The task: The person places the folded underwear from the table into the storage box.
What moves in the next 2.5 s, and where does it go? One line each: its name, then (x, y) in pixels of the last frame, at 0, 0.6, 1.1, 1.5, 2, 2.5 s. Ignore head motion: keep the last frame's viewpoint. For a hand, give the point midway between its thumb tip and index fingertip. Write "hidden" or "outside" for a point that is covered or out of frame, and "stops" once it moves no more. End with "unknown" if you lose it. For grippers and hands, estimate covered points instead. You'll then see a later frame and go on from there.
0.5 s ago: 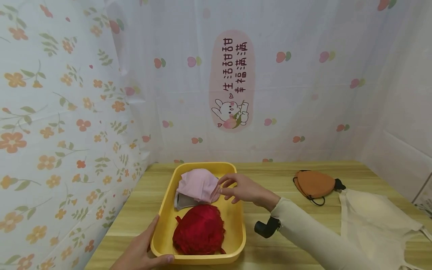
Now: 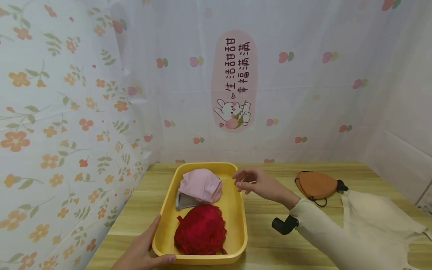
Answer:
right hand: (236, 183) (271, 164) (298, 162) (325, 166) (347, 176) (358, 186)

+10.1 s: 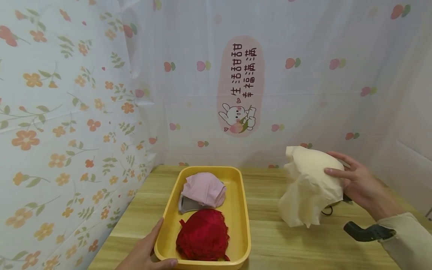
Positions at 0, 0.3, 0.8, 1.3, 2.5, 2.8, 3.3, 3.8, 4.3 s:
cream bra: (313, 182) (304, 185) (293, 185) (283, 182) (257, 184) (249, 183) (236, 197) (223, 196) (215, 198)
right hand: (331, 161) (320, 162) (307, 159) (298, 157) (272, 157) (264, 156) (247, 169) (234, 170) (228, 171)

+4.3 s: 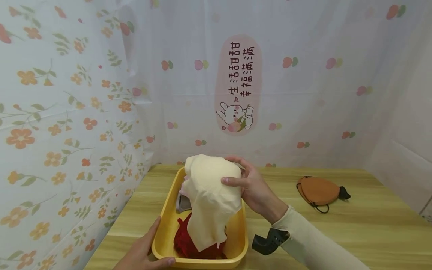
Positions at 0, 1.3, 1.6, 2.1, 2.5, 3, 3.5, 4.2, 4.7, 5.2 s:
cream bra: (212, 197) (204, 229) (201, 230) (200, 232) (200, 233) (204, 233) stops
right hand: (225, 170) (209, 211) (207, 217) (209, 222) (209, 226) (210, 225) (222, 205) (261, 182) (281, 191) (301, 182)

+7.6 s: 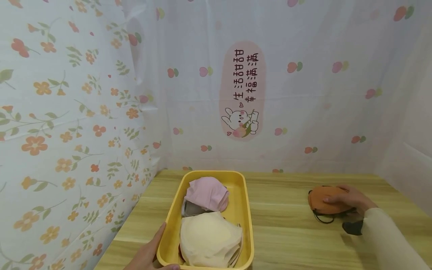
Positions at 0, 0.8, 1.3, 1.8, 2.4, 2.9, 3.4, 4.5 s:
orange bra with black straps: (329, 200) (327, 199) (319, 188) (305, 178) (286, 178) (262, 188) (242, 200) (212, 219)
right hand: (335, 192) (333, 194) (331, 181) (315, 170) (293, 170) (270, 177) (252, 187) (224, 207)

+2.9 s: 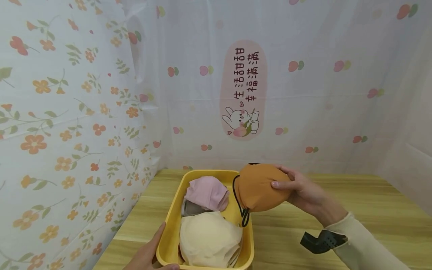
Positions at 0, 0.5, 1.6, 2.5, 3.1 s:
orange bra with black straps: (262, 187) (242, 200) (212, 218) (206, 233) hidden
right hand: (270, 176) (253, 187) (224, 207) (219, 224) unknown

